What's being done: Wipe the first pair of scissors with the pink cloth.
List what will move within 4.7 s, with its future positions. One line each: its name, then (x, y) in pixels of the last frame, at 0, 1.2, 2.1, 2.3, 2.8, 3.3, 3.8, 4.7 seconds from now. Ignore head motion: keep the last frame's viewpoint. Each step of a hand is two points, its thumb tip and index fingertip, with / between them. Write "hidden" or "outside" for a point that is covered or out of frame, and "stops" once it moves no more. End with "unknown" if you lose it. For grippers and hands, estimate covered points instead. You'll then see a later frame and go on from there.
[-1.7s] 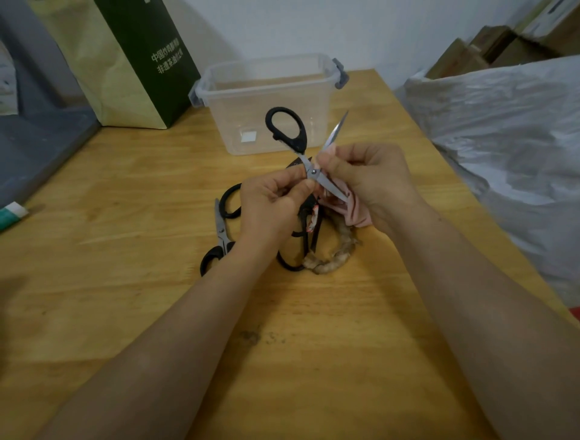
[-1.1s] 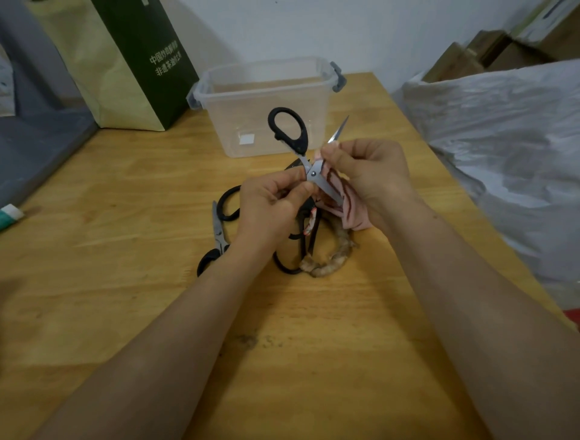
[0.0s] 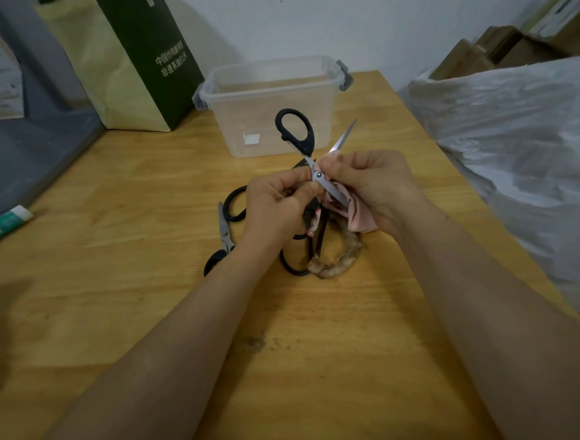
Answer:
pink cloth: (356, 210) (364, 181) (359, 210) (357, 213) (354, 212) (359, 203) (357, 214) (357, 205)
left hand: (315, 185)/(320, 161) (315, 193)/(322, 178) (313, 185)/(319, 163) (311, 186)/(314, 169) (311, 185)/(313, 168) (313, 188)/(313, 176) (311, 186)/(315, 171) (315, 189)/(320, 173)
right hand: (319, 161)/(319, 171) (377, 117)/(376, 129) (318, 164)/(325, 169) (316, 170)/(320, 175) (317, 163)/(319, 171) (331, 153)/(331, 163) (317, 166)/(318, 175) (333, 153)/(333, 161)

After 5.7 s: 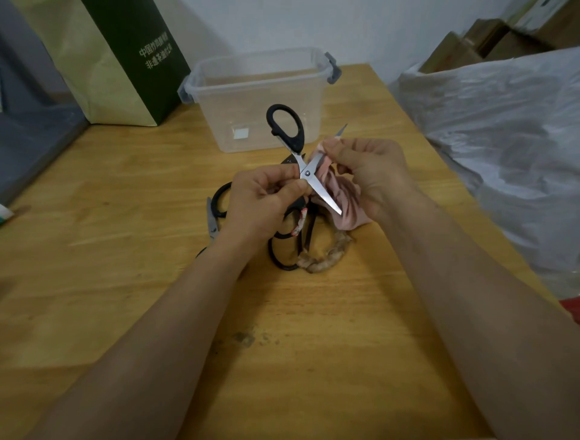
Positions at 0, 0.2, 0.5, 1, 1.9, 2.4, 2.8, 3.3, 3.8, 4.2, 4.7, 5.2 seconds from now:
black-handled scissors with red and white marking: (307, 173) (311, 177) (300, 173) (292, 167) (289, 164) (287, 164) (288, 164) (290, 163) (290, 162) (292, 163) (293, 160) (293, 153)
pink cloth: (344, 197) (347, 190) (351, 171) (296, 169) (315, 197) (293, 173) (292, 173) (316, 197) (294, 176) (295, 176) (296, 176) (326, 194)
left hand: (301, 185)/(313, 177) (306, 187)/(321, 182) (298, 184)/(301, 176) (291, 184)/(294, 168) (290, 184)/(296, 167) (289, 180)/(295, 167) (289, 179)/(294, 170) (286, 178)/(285, 164) (297, 202)/(304, 171) (296, 199)/(299, 168) (296, 198)/(295, 164) (297, 192)/(292, 158)
right hand: (322, 140)/(324, 149) (338, 130)/(345, 141) (357, 112)/(357, 118) (295, 168)/(291, 164) (292, 171)/(290, 163) (292, 174)/(288, 168) (291, 173)/(289, 170) (299, 172)/(298, 169) (294, 182)/(290, 177) (293, 178)/(294, 175) (293, 176)/(294, 174) (309, 149)/(311, 151)

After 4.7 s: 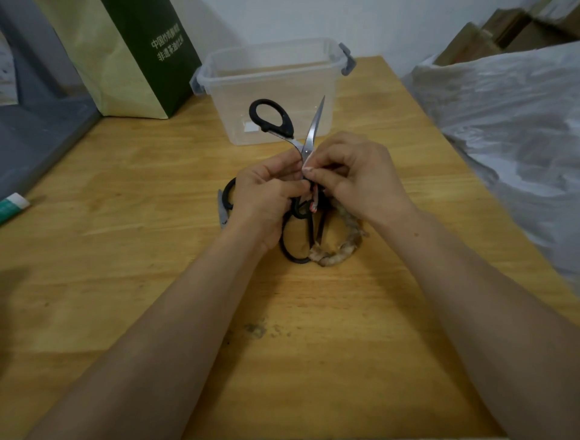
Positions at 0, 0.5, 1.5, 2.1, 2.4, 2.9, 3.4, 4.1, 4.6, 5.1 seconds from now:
black-handled scissors with red and white marking: (306, 151) (306, 145) (281, 141) (293, 133) (304, 143) (302, 120) (277, 147) (305, 157) (304, 152) (306, 150)
pink cloth: (309, 169) (340, 187) (355, 165) (363, 148) (362, 205) (362, 201) (363, 200) (349, 183) (348, 191) (339, 186)
left hand: (309, 191)/(308, 156) (309, 185)/(305, 150) (288, 160)/(283, 146) (283, 154)/(289, 134) (287, 150)/(288, 141) (287, 149)/(296, 154) (283, 154)/(286, 155) (313, 179)/(317, 161) (315, 174)/(317, 155) (317, 184)/(317, 153)
right hand: (306, 168)/(307, 166) (323, 141)/(325, 143) (360, 132)/(366, 137) (389, 99)/(390, 108) (335, 123)/(324, 150) (331, 149)/(337, 141) (351, 130)/(363, 139) (323, 137)/(321, 156) (316, 165)/(324, 151) (311, 153)/(309, 148)

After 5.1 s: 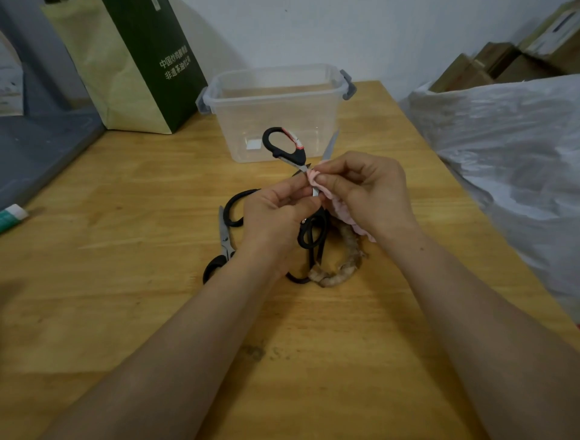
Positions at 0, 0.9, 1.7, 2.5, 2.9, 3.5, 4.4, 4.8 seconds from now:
black-handled scissors with red and white marking: (308, 171) (310, 172) (309, 171) (313, 172) (314, 175) (320, 177) (316, 175) (313, 175)
pink cloth: (341, 208) (343, 210) (351, 216) (351, 216) (352, 218) (364, 208) (348, 212) (361, 206)
right hand: (313, 175)/(312, 170) (308, 174)/(323, 178) (310, 182)/(325, 173) (313, 168)/(328, 166) (314, 167)/(327, 167) (346, 145)/(357, 149) (323, 163)/(319, 170) (355, 145)/(359, 173)

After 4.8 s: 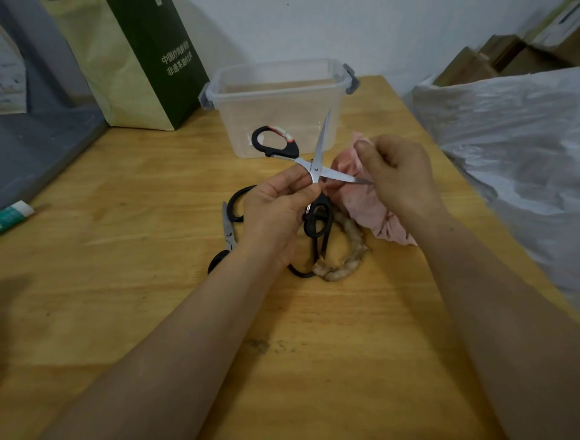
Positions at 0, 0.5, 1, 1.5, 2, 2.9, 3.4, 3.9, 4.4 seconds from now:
black-handled scissors with red and white marking: (316, 170) (316, 170) (314, 173) (306, 169) (314, 172) (309, 166) (284, 158) (317, 172) (323, 172)
pink cloth: (365, 200) (353, 208) (361, 214) (361, 214) (356, 216) (358, 214) (374, 201) (369, 212) (366, 215)
left hand: (318, 194)/(313, 170) (320, 192)/(318, 172) (312, 189)/(313, 176) (305, 184)/(302, 171) (313, 188)/(312, 174) (306, 183)/(305, 166) (281, 172)/(281, 160) (311, 184)/(308, 167) (319, 185)/(310, 169)
right hand: (358, 139)/(363, 166) (325, 160)/(327, 181) (329, 180)/(330, 184) (331, 180)/(330, 187) (320, 176)/(321, 187) (325, 183)/(329, 195) (367, 165)/(370, 175) (332, 169)/(334, 165) (332, 179)/(335, 175)

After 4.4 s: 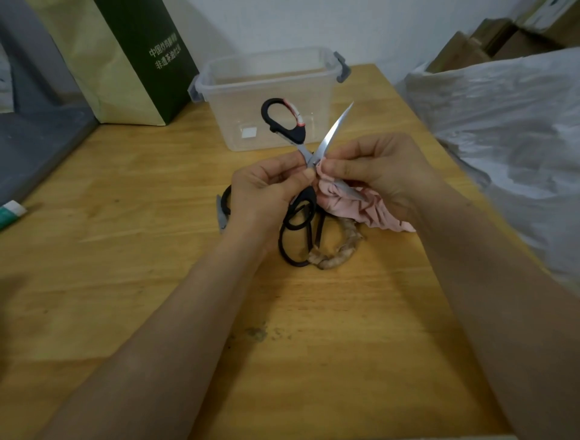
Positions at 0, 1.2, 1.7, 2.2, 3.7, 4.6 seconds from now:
black-handled scissors with red and white marking: (314, 161) (307, 158) (312, 163) (308, 160) (296, 149) (297, 147)
pink cloth: (358, 202) (352, 202) (354, 204) (354, 205) (346, 203) (359, 188)
left hand: (311, 175)/(302, 159) (303, 173)/(302, 157) (310, 176)/(305, 160) (303, 172)/(301, 155) (290, 165)/(288, 148) (290, 165)/(291, 147)
right hand: (323, 168)/(326, 164) (320, 156)/(320, 156) (321, 164)/(317, 169) (319, 176)/(322, 167) (309, 169)/(316, 162) (346, 134)/(346, 134)

